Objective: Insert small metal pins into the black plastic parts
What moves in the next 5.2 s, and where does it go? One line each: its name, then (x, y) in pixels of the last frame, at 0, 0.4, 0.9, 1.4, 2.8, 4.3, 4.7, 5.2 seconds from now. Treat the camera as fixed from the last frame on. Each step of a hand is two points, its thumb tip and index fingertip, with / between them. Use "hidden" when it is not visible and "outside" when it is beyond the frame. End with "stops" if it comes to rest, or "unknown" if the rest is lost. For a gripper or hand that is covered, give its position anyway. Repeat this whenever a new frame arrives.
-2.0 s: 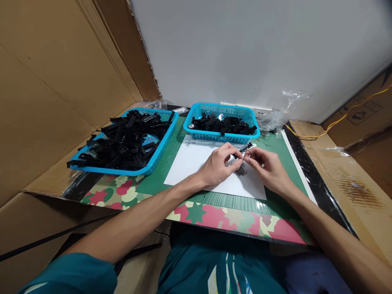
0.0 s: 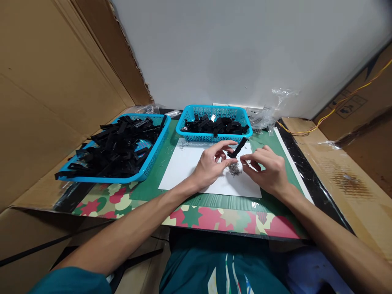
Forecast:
black plastic part: (239, 148) (241, 150) (245, 152) (239, 161) (243, 175) (231, 110) hidden hidden
thin metal pick tool: (252, 166) (250, 168) (253, 166) (257, 166) (246, 153) (267, 139) (258, 151) (258, 162)
left hand: (239, 160)/(237, 144) (238, 161)/(240, 150) (238, 159)/(242, 155) (241, 161)/(243, 155) (240, 178)/(238, 176) (237, 112)/(236, 109) (218, 107)/(216, 114) (113, 143)/(107, 147)
right hand: (245, 159)/(242, 164) (242, 160)/(239, 164) (240, 160)/(238, 162) (247, 160)/(242, 164) (235, 163)/(242, 166) (264, 136)/(261, 142) (255, 154)/(254, 158) (253, 170)/(257, 170)

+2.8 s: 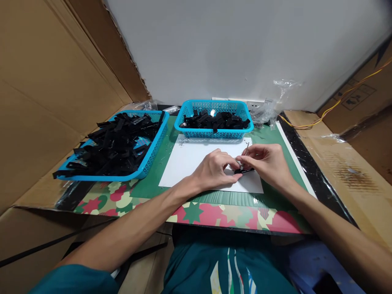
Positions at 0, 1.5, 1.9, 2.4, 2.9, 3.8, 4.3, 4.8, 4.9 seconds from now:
black plastic part: (244, 171) (230, 103) hidden hidden hidden hidden hidden hidden hidden
black plastic part: hidden hidden hidden hidden (97, 145) (233, 140) (233, 149) (228, 152) (227, 151)
thin metal pick tool: (247, 149) (268, 134) (259, 146) (259, 158) (258, 159) (261, 147) (256, 148) stops
left hand: (240, 174)/(238, 172) (236, 105)/(235, 103) (216, 100)/(215, 108) (109, 140)/(104, 145) (102, 149)/(93, 151) (241, 149)/(231, 150) (244, 154)/(239, 161) (242, 155)/(239, 158) (240, 153)/(239, 153)
right hand: (235, 158)/(243, 161) (265, 130)/(262, 136) (256, 149)/(255, 154) (254, 165)/(258, 166) (253, 169)/(263, 170) (248, 155)/(250, 159) (242, 154)/(244, 160) (243, 156)/(243, 159) (245, 155)/(247, 158)

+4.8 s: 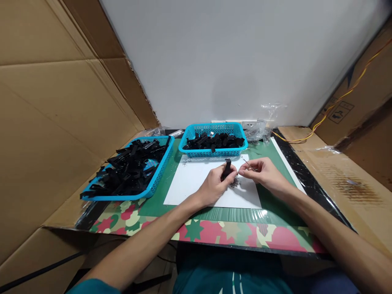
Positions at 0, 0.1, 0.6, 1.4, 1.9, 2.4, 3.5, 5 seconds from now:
black plastic part: (226, 169) (226, 169) (243, 178) (243, 187) (248, 189) (248, 190) (245, 187) (243, 180)
thin metal pick tool: (247, 163) (249, 163) (271, 153) (253, 171) (258, 172) (257, 174) (256, 169) (257, 166)
left hand: (238, 172)/(237, 174) (236, 170)/(237, 170) (243, 187)/(245, 177) (248, 197)/(241, 192) (250, 197)/(241, 196) (250, 197)/(241, 197) (247, 195)/(240, 195) (245, 185)/(243, 183)
right hand: (238, 173)/(241, 175) (239, 171)/(244, 174) (259, 157)/(267, 162) (252, 182)/(259, 184) (255, 184)/(260, 186) (252, 185)/(259, 189) (246, 170)/(253, 172) (249, 165)/(254, 170)

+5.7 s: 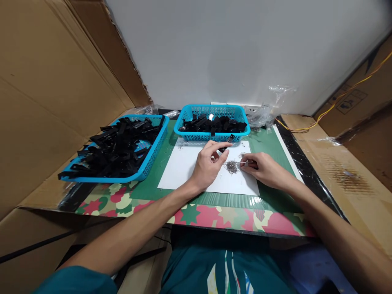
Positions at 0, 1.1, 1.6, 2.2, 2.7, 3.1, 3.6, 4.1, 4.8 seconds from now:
black plastic part: (224, 147) (226, 161) (237, 150) (242, 150) (244, 152) (237, 162) (244, 170) (238, 172) (240, 168)
thin metal pick tool: (245, 163) (250, 175) (255, 166) (250, 174) (254, 169) (255, 169) (252, 156) (246, 152) (253, 149)
left hand: (229, 151)/(232, 146) (239, 159)/(239, 165) (235, 158)/(240, 159) (238, 162)/(242, 144) (238, 161)/(248, 150) (241, 164)/(244, 152) (241, 175)/(239, 170) (239, 177)/(235, 177) (239, 173)/(236, 173)
right hand: (242, 167)/(241, 170) (245, 162)/(240, 166) (243, 160)/(243, 163) (246, 162)/(246, 171) (242, 164)/(240, 167) (245, 163)/(242, 165) (248, 159)/(240, 160) (235, 161)/(240, 164) (244, 153)/(246, 158)

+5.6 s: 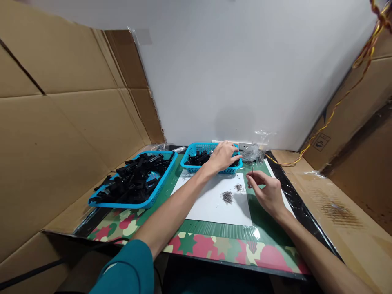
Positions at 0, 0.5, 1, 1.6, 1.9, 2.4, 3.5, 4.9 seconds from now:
black plastic part: hidden hidden hidden hidden hidden (178, 148) (224, 183) (224, 187)
thin metal pick tool: (252, 171) (253, 185) (253, 185) (253, 185) (252, 184) (251, 183) (244, 182) (245, 188)
left hand: (240, 155)/(239, 153) (162, 154)/(163, 157) (161, 165)/(160, 164) (160, 167)/(158, 167) (158, 167)/(156, 168) (175, 152)/(174, 150) (236, 184)/(235, 186) (238, 188)/(235, 192)
right hand: (247, 176)/(247, 177) (251, 186)/(250, 191) (249, 190)/(250, 192) (250, 190)/(251, 191) (244, 190)/(247, 192) (242, 185)/(245, 189) (235, 184)/(237, 186) (237, 189)/(237, 193)

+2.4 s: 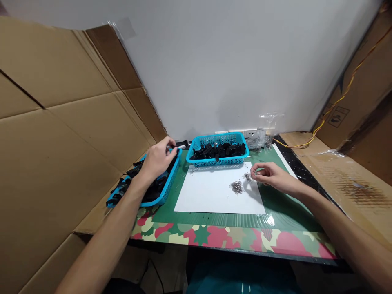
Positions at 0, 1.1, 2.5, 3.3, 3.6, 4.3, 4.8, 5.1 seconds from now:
black plastic part: (179, 145) (231, 175) (231, 178) (239, 172) (240, 178) (245, 187) stops
thin metal pick tool: (258, 171) (251, 171) (253, 177) (263, 165) (261, 170) (256, 178) (256, 181) (262, 171)
left hand: (176, 149)/(176, 146) (242, 174)/(242, 176) (245, 178)/(243, 182) (244, 181)/(245, 164) (245, 188)/(245, 176) (250, 195)/(248, 188) stops
right hand: (249, 174)/(253, 178) (241, 174)/(244, 176) (244, 179)/(245, 182) (253, 166)/(256, 169) (249, 173)/(254, 176) (252, 183)/(255, 187) (249, 184)/(256, 189) (255, 173)/(257, 179)

